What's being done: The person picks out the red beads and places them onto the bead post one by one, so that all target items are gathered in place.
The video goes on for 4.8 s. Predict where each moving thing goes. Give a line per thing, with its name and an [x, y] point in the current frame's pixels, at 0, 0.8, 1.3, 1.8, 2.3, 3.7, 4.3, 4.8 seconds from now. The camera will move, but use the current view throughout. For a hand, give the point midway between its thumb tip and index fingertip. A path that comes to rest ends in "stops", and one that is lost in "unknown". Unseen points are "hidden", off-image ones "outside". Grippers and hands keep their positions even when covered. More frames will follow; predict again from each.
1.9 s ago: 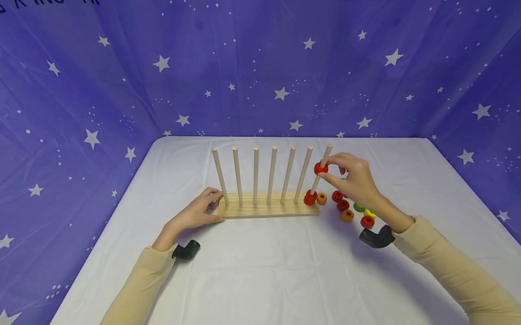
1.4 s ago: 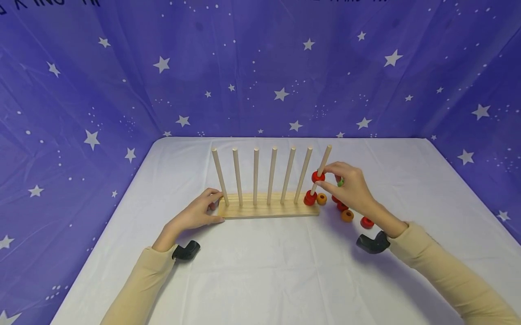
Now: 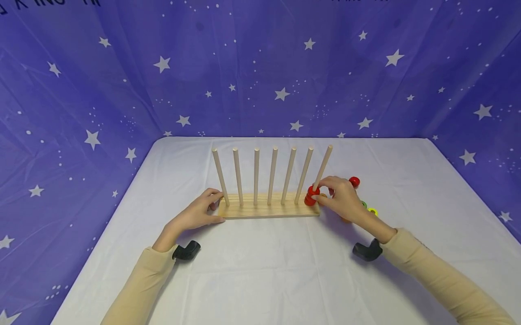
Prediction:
red wooden bead: [343, 207] [343, 207] [343, 207] [343, 206] [343, 205] [347, 186] [346, 175] [345, 168]
right hand: [314, 194] [340, 198] [344, 205] [343, 205] [343, 205] [346, 188] [347, 176] [347, 168]

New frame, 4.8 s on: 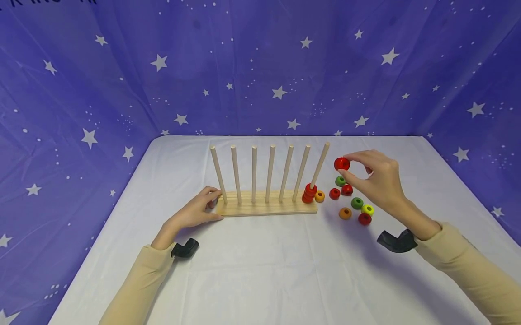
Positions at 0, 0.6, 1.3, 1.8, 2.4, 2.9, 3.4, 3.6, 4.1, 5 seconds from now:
red wooden bead: [342, 164] [340, 156] [334, 148] [331, 145] [327, 145] [325, 151] [323, 157] [322, 160] [319, 167] [314, 179]
right hand: [343, 165] [340, 157] [336, 149] [331, 144] [327, 145] [325, 150] [323, 157] [322, 160] [320, 168] [314, 180]

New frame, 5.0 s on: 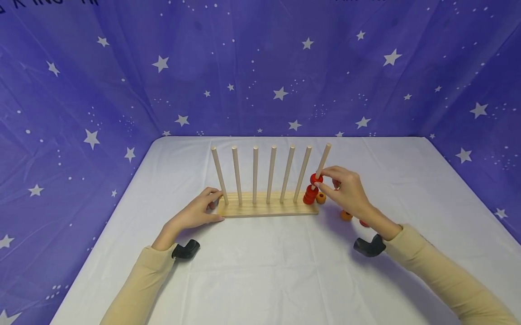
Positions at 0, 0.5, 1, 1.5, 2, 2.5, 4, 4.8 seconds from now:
red wooden bead: [336, 195] [336, 195] [336, 195] [336, 195] [336, 195] [336, 195] [339, 192] [345, 186]
right hand: [315, 181] [314, 185] [314, 187] [325, 189] [336, 190] [337, 193] [340, 193] [345, 186]

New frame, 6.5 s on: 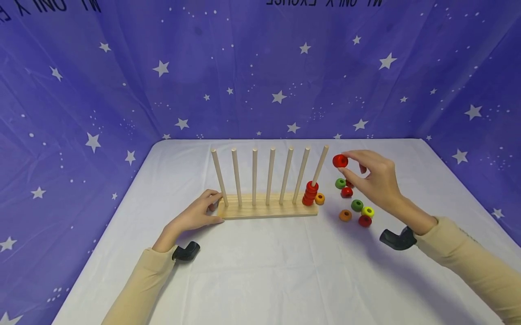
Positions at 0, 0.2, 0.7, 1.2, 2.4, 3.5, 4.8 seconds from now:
red wooden bead: [340, 162] [340, 159] [338, 152] [332, 148] [325, 149] [321, 164] [315, 179]
right hand: [342, 163] [341, 161] [341, 154] [334, 150] [325, 149] [320, 165] [314, 181]

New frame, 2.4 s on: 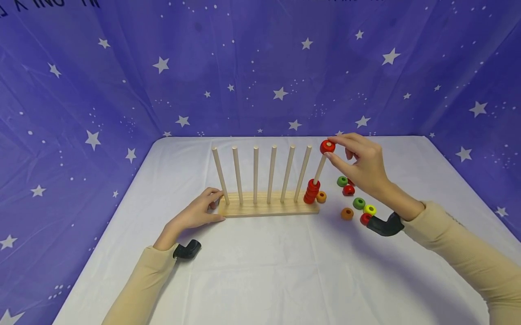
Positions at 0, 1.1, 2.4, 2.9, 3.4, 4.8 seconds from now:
red wooden bead: [327, 147] [323, 162] [316, 177] stops
right hand: [328, 147] [322, 163] [315, 179] [316, 182] [322, 184] [349, 186]

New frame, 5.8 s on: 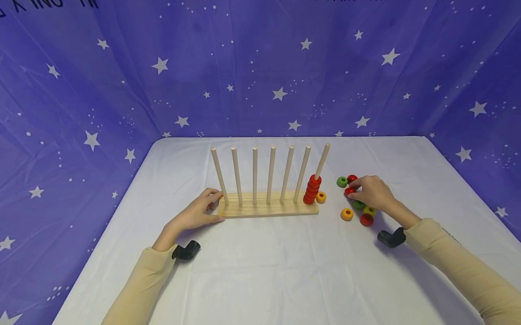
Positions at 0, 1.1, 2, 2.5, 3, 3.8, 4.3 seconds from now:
red wooden bead: [350, 192] [352, 189] [350, 178] [346, 173] [343, 163] [338, 154] [334, 149]
right hand: [350, 193] [351, 192] [349, 179] [346, 175] [344, 165] [339, 155] [335, 150]

